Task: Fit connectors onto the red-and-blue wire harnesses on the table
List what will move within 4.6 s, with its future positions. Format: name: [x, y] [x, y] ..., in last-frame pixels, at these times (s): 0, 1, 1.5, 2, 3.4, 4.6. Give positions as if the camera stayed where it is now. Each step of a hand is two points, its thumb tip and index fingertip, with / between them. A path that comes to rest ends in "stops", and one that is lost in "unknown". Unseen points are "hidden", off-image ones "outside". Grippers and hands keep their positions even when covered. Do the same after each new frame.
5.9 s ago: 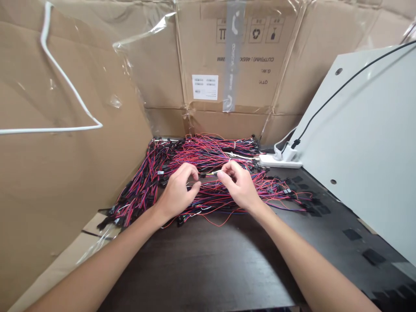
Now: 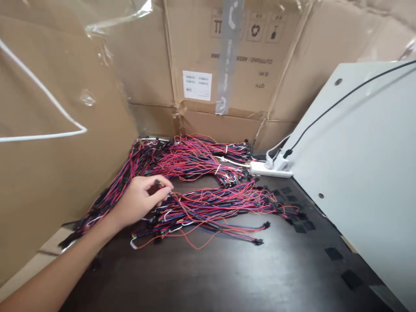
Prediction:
red-and-blue wire harness: [195, 217] [199, 205] [212, 185] [194, 179] [183, 170] [191, 176]
left hand: [173, 188]/[172, 192] [170, 185]/[170, 189] [174, 184]/[175, 174] [152, 192]/[140, 192] [148, 181]/[139, 173] [156, 191]/[150, 189]

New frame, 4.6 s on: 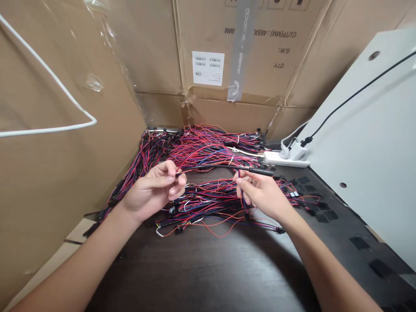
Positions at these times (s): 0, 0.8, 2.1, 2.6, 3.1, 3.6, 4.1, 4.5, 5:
red-and-blue wire harness: [211, 164] [229, 184] [214, 167] [221, 243] [205, 248] [161, 240] [169, 237] [207, 221] [173, 246]
left hand: [179, 180]/[172, 178] [202, 196]/[207, 194] [178, 174]/[168, 188] [186, 252]/[196, 256] [215, 229]/[222, 218] [211, 207]/[205, 227] [221, 221]/[217, 230] [218, 223]/[221, 234] [238, 215]/[235, 217]
right hand: [236, 180]/[235, 186] [288, 166]/[271, 155] [263, 163]/[266, 174] [261, 170]/[259, 176] [237, 195]/[234, 202] [230, 217]/[226, 216] [236, 200]/[235, 195] [276, 178]/[275, 172] [243, 205]/[239, 200]

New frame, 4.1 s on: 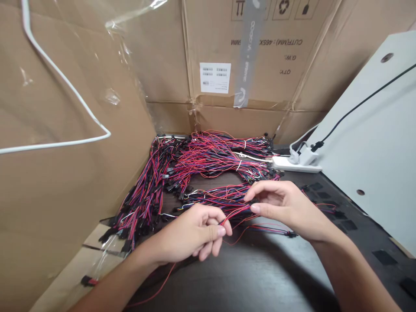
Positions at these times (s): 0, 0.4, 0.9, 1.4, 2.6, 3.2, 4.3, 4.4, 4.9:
red-and-blue wire harness: [182, 244] [219, 229] [187, 254] [185, 251] [183, 244] [180, 243] [174, 248] [174, 249] [188, 240]
left hand: [233, 230]/[228, 238] [230, 231]/[233, 243] [251, 224]/[247, 226] [255, 210]/[247, 217] [253, 211]/[239, 215] [244, 210]/[234, 217] [246, 215]/[233, 219] stops
right hand: [248, 208]/[246, 203] [289, 186]/[287, 179] [255, 214]/[251, 208] [239, 208]/[245, 207] [245, 210]/[241, 208] [249, 202]/[246, 200] [232, 208]/[246, 213] [234, 207]/[248, 211] [249, 193]/[259, 202]

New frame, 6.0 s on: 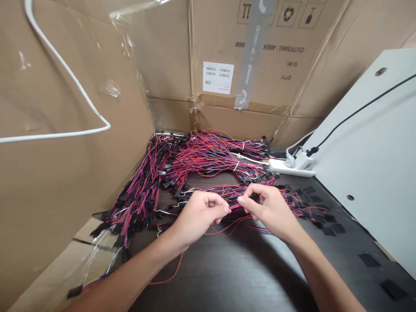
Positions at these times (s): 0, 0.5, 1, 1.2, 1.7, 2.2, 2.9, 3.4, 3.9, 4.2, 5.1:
red-and-blue wire harness: [176, 240] [174, 239] [175, 237] [174, 237] [172, 240] [176, 240] [176, 239] [182, 241] [182, 243] stops
small piece of black tape with pale backing: hidden hidden hidden hidden hidden hidden hidden outside [301, 285] [255, 255] [248, 242]
left hand: [233, 208]/[230, 217] [229, 205]/[228, 211] [232, 209]/[228, 209] [234, 213]/[233, 214] [230, 214]/[229, 221] [230, 217]/[229, 223] [229, 222]/[230, 224] [239, 228]/[239, 232] [239, 230]/[239, 236] [234, 237]/[239, 246] [232, 230]/[236, 241]
right hand: [236, 197]/[245, 207] [235, 197]/[244, 207] [235, 199]/[239, 213] [234, 202]/[238, 215] [236, 208]/[239, 220] [242, 210]/[250, 221] [277, 216]/[268, 210] outside outside [261, 248]/[259, 258] [247, 244]/[251, 245]

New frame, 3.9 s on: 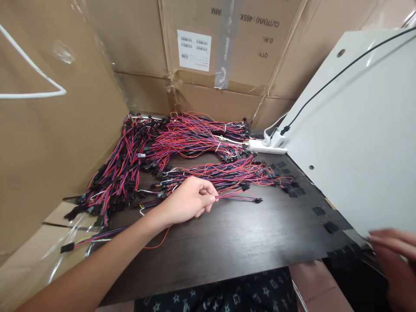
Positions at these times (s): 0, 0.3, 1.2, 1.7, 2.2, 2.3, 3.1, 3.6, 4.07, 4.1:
small piece of black tape with pale backing: [265, 232] [228, 215] [224, 208] [226, 196] [220, 199] [220, 198] [220, 196] [224, 206] [223, 202] [222, 200]
left hand: [216, 200]/[217, 205] [212, 205]/[216, 212] [211, 201]/[214, 209] [212, 200]/[215, 207] [212, 202]/[214, 209] [212, 201]/[214, 208] [210, 195]/[212, 203] stops
right hand: [353, 242]/[345, 231] [233, 210]/[231, 217] [222, 208]/[226, 210] [225, 197]/[226, 198] [223, 196]/[220, 198] [222, 196]/[220, 198] [218, 195]/[222, 193] [223, 206]/[224, 204] [223, 201]/[224, 199] [222, 199]/[223, 198]

